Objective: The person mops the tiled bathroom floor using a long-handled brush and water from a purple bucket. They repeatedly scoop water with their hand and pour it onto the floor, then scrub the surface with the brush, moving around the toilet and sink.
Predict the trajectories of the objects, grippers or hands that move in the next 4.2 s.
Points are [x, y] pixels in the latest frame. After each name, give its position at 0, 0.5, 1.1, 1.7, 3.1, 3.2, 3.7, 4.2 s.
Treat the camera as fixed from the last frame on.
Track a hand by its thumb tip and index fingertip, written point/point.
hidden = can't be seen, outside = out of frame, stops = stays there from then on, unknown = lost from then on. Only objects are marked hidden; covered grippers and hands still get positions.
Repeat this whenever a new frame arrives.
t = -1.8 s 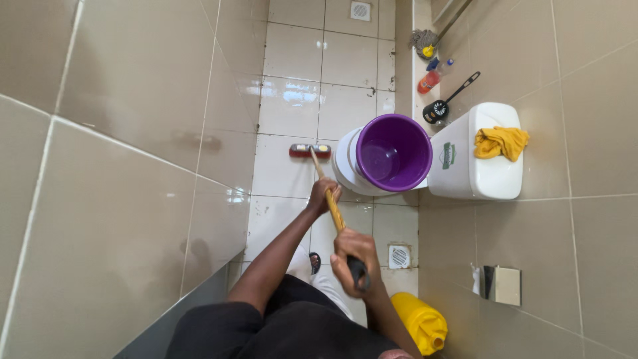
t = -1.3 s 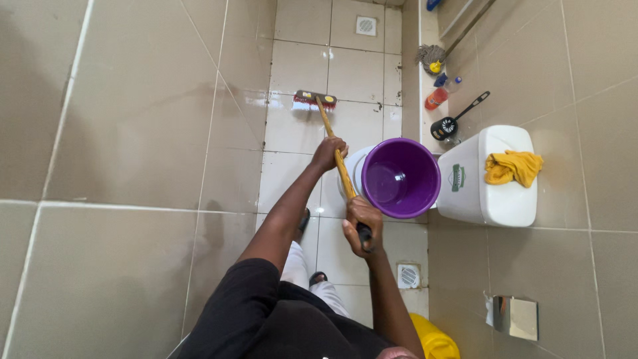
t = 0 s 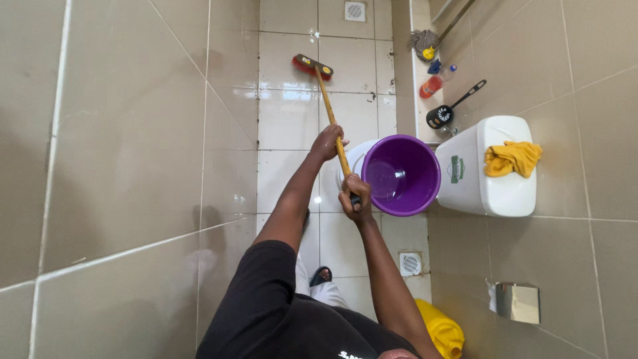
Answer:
long-handled red floor brush: [331, 120] [339, 220] [338, 129] [342, 51] [400, 60] [404, 59] [409, 63] [393, 79]
left hand: [349, 140]/[339, 136] [352, 208]/[341, 213] [349, 127]/[339, 132] [346, 72]/[341, 73] [396, 86]/[389, 82] [400, 82]/[393, 78] [400, 89]/[395, 86] [386, 103]/[381, 99]
right hand: [343, 192]/[352, 195] [349, 282]/[365, 284] [355, 173]/[369, 184] [350, 65]/[364, 68] [394, 78]/[406, 83] [405, 75]/[416, 81] [425, 81]/[437, 91] [400, 95]/[413, 100]

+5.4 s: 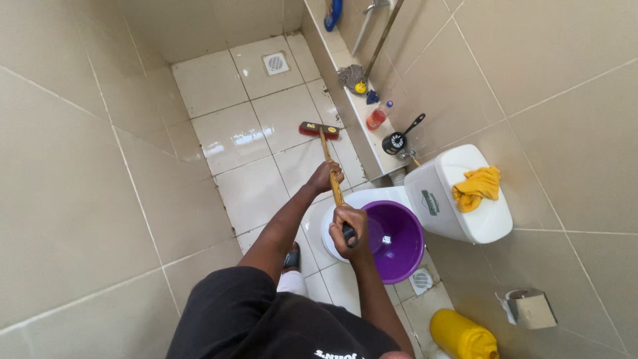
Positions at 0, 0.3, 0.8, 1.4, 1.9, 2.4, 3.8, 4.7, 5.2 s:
long-handled red floor brush: [333, 176] [342, 225] [350, 327] outside outside outside outside outside outside
left hand: [341, 175]/[335, 178] [348, 215]/[339, 217] [351, 296]/[339, 297] [335, 340]/[329, 341] outside outside outside outside outside
right hand: [333, 226]/[344, 230] [358, 281]/[371, 286] outside outside outside outside outside outside outside

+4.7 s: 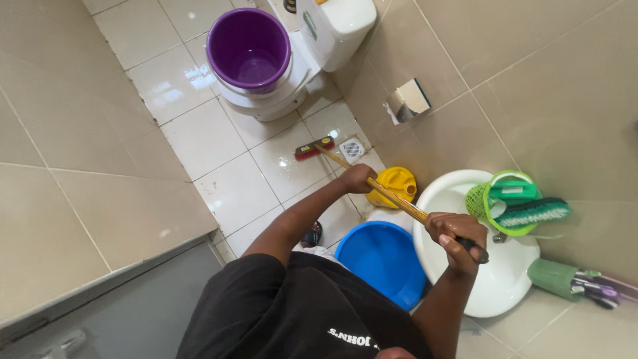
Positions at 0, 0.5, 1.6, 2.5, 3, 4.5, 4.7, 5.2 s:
long-handled red floor brush: [374, 184] [318, 227] [323, 230] [341, 229] [335, 255] [317, 203] [306, 197] [320, 163]
left hand: [370, 187]/[368, 183] [312, 230]/[309, 223] [325, 228]/[325, 221] [339, 230]/[338, 220] [327, 246]/[327, 241] [329, 199]/[324, 192] [315, 194]/[310, 186] [330, 160]/[326, 154]
right hand: [442, 242]/[456, 244] [382, 298]/[387, 306] [272, 282]/[281, 298] [302, 298]/[311, 310] [321, 356]/outside [253, 269]/[266, 279] [233, 274]/[246, 288] [282, 210]/[293, 221]

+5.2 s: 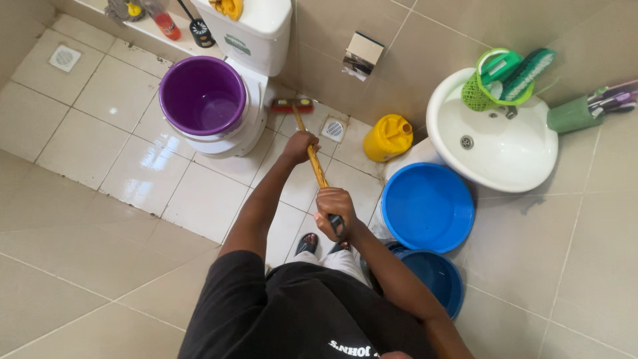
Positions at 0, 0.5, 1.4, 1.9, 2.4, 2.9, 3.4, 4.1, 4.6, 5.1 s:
long-handled red floor brush: [312, 155] [334, 135] [375, 153] [386, 164] [411, 221] [411, 210] [390, 213] [327, 185] [274, 163] [330, 117]
left hand: [319, 146]/[312, 146] [342, 134]/[334, 130] [372, 153]/[371, 147] [385, 160]/[377, 159] [410, 218]/[409, 216] [414, 204]/[407, 202] [390, 199]/[389, 198] [343, 170]/[337, 172] [295, 150]/[289, 155] [343, 121]/[340, 121]
right hand: [319, 213]/[334, 213] [368, 177]/[378, 176] [418, 200]/[432, 200] [418, 209]/[432, 213] [451, 280]/[460, 286] [442, 283]/[454, 289] [421, 298]/[437, 303] [338, 268]/[355, 269] [279, 221]/[289, 218] [349, 119]/[366, 118]

